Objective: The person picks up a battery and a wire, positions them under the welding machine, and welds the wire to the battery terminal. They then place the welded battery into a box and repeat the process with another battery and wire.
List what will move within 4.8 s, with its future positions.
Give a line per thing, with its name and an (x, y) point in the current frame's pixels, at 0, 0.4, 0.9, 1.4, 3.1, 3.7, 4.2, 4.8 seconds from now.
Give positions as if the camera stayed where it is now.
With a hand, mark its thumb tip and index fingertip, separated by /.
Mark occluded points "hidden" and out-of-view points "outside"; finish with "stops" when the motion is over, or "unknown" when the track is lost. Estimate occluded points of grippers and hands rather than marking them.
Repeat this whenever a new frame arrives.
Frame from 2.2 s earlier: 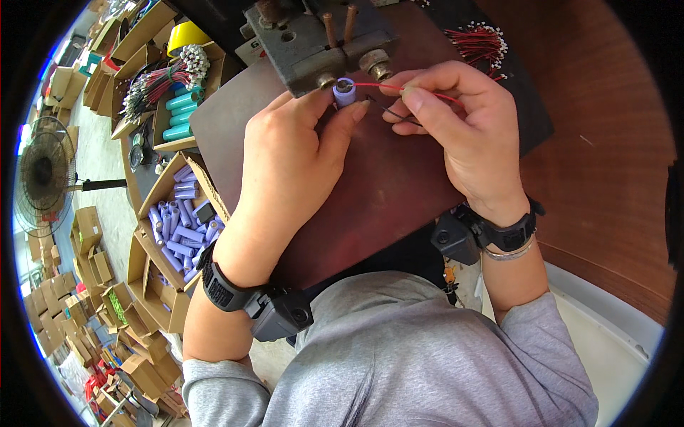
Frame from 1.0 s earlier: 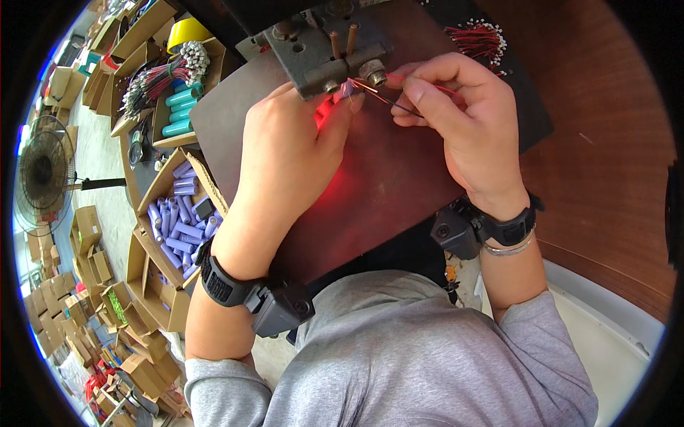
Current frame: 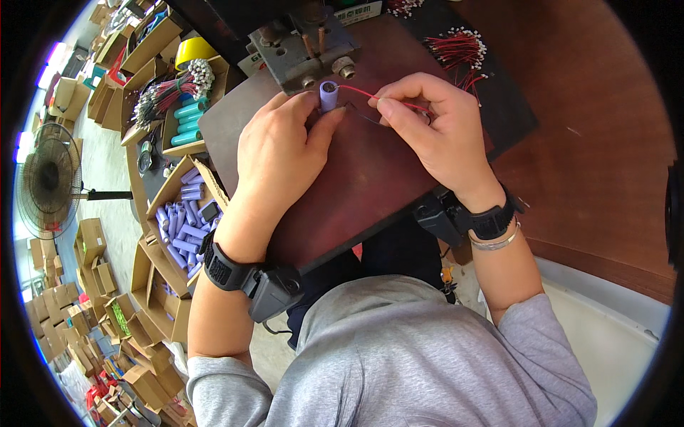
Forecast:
purple cylindrical battery: (328, 96) (326, 103) (333, 110) (513, 224) hidden hidden hidden hidden
red and black wire with connector: (372, 97) (367, 106) (381, 109) (529, 218) hidden hidden hidden hidden
red and black wire with connector: hidden hidden hidden hidden (427, 147) (401, 176) (425, 192) (433, 168)
left hand: (332, 115)/(318, 106) (335, 117)/(321, 112) (342, 132)/(325, 118) (318, 127)/(308, 127) (348, 186)/(351, 185) (190, 201)/(191, 194) (204, 196)/(205, 192) (190, 177)/(180, 173)
right hand: (384, 104)/(383, 103) (378, 112)/(378, 110) (401, 124)/(400, 120) (532, 210)/(537, 206) (484, 161)/(494, 141) (408, 206)/(403, 197) (441, 200)/(438, 193) (443, 180)/(440, 169)

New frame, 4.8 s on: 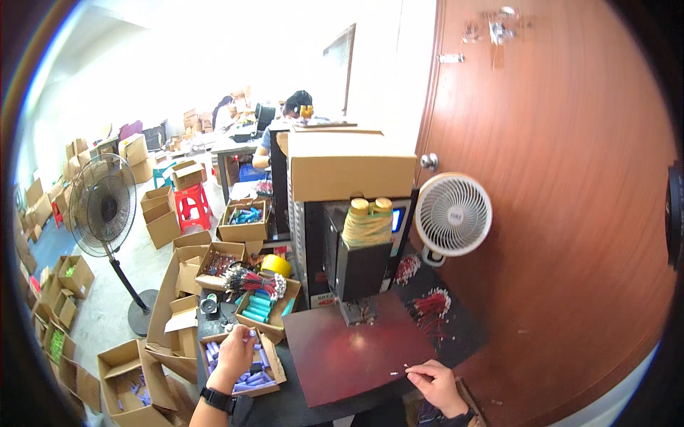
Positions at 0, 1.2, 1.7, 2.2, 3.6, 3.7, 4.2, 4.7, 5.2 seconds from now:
red and black wire with connector: (406, 369) (384, 355) (383, 349) stops
purple cylindrical battery: (252, 333) (364, 340) (357, 332) stops
left hand: (255, 339)/(249, 332) (364, 348)/(360, 340) (356, 341)/(351, 330) stops
right hand: (411, 375)/(410, 370) (370, 334)/(368, 331) (371, 322)/(370, 322) stops

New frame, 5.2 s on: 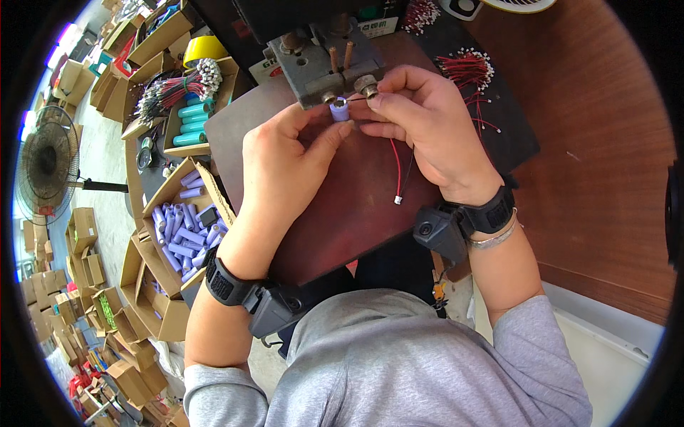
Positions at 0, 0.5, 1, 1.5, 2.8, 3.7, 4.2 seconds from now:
red and black wire with connector: (397, 156) (398, 156) (400, 162) (401, 162) (404, 163) (419, 168) (384, 160)
purple cylindrical battery: (340, 110) (342, 110) (342, 107) (341, 106) (344, 111) (326, 110) (325, 187)
left hand: (343, 128)/(328, 114) (343, 125)/(324, 118) (348, 127)/(332, 112) (344, 126)/(333, 105) (346, 129)/(338, 109) (339, 129)/(324, 113) (330, 185)/(328, 168)
right hand: (374, 95)/(368, 94) (376, 93)/(370, 94) (374, 95)/(368, 97) (379, 91)/(370, 93) (379, 92)/(373, 98) (397, 113)/(398, 103) (399, 200)/(405, 175)

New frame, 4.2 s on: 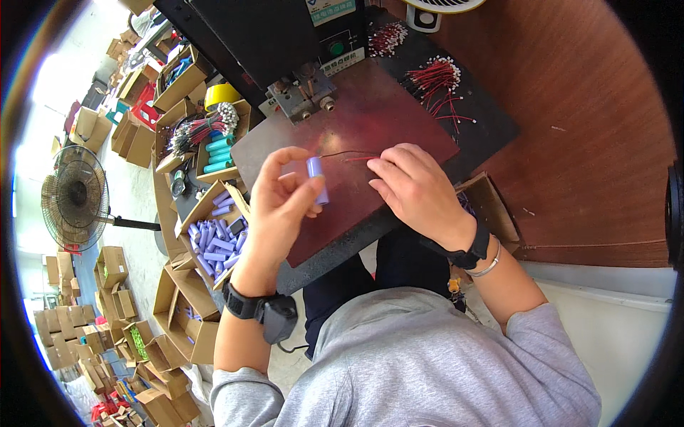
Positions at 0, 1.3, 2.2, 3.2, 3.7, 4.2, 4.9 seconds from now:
red and black wire with connector: (361, 157) (399, 115) (377, 155) stops
purple cylindrical battery: (317, 180) (324, 130) stops
left hand: (320, 177)/(318, 167) (334, 139)/(325, 131) stops
right hand: (380, 187)/(378, 165) (424, 92)/(418, 85) (354, 105)/(356, 111) (355, 106)/(359, 112) unknown

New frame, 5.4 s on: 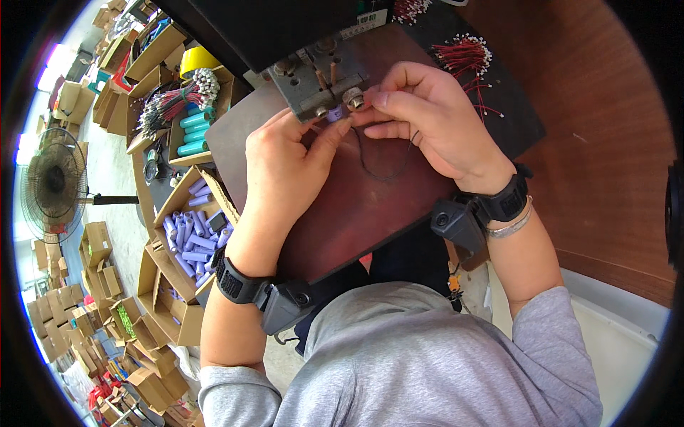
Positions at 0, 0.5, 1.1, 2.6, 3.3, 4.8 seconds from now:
red and black wire with connector: (404, 164) (403, 164) (405, 164) (521, 201) hidden hidden
purple cylindrical battery: (336, 113) (332, 108) (335, 113) (506, 208) hidden hidden
left hand: (342, 126)/(334, 113) (342, 124)/(332, 111) (341, 126)/(334, 110) (328, 137)/(328, 127) (344, 148)/(338, 137) (332, 143)/(328, 132)
right hand: (378, 92)/(377, 100) (378, 92)/(375, 98) (378, 93)/(375, 97) (526, 208)/(525, 206) (630, 357)/(636, 343) unknown

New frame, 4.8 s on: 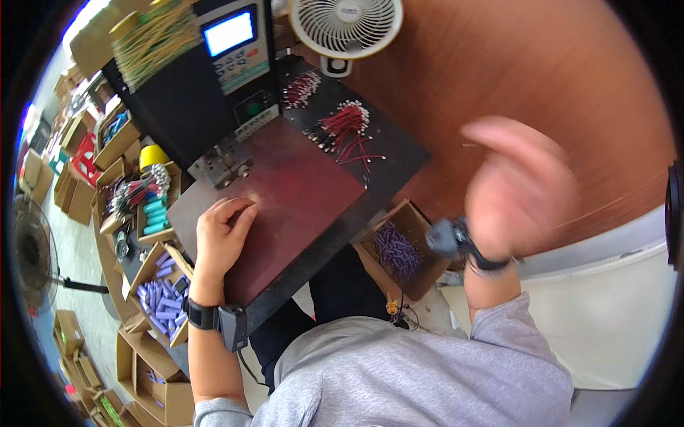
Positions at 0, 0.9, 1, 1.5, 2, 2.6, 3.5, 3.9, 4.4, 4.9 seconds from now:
red and black wire with connector: (363, 158) (371, 143) (368, 132) (342, 199) (280, 272) (246, 334) (297, 207) (290, 200) stops
purple cylindrical battery: hidden hidden hidden hidden hidden hidden (240, 202) (253, 186) stops
left hand: (254, 209)/(252, 202) (250, 216)/(249, 212) (252, 219)/(249, 215) (257, 225)/(279, 224) (268, 298)/(274, 298) (242, 310)/(238, 304) (244, 209)/(234, 200) (258, 197)/(249, 186) stops
right hand: (518, 186)/(507, 167) (391, 149)/(394, 146) (395, 141)/(397, 138) (389, 184)/(392, 178) (340, 236)/(341, 229) (290, 309)/(284, 303) (276, 177)/(275, 176) (263, 174)/(262, 172) stops

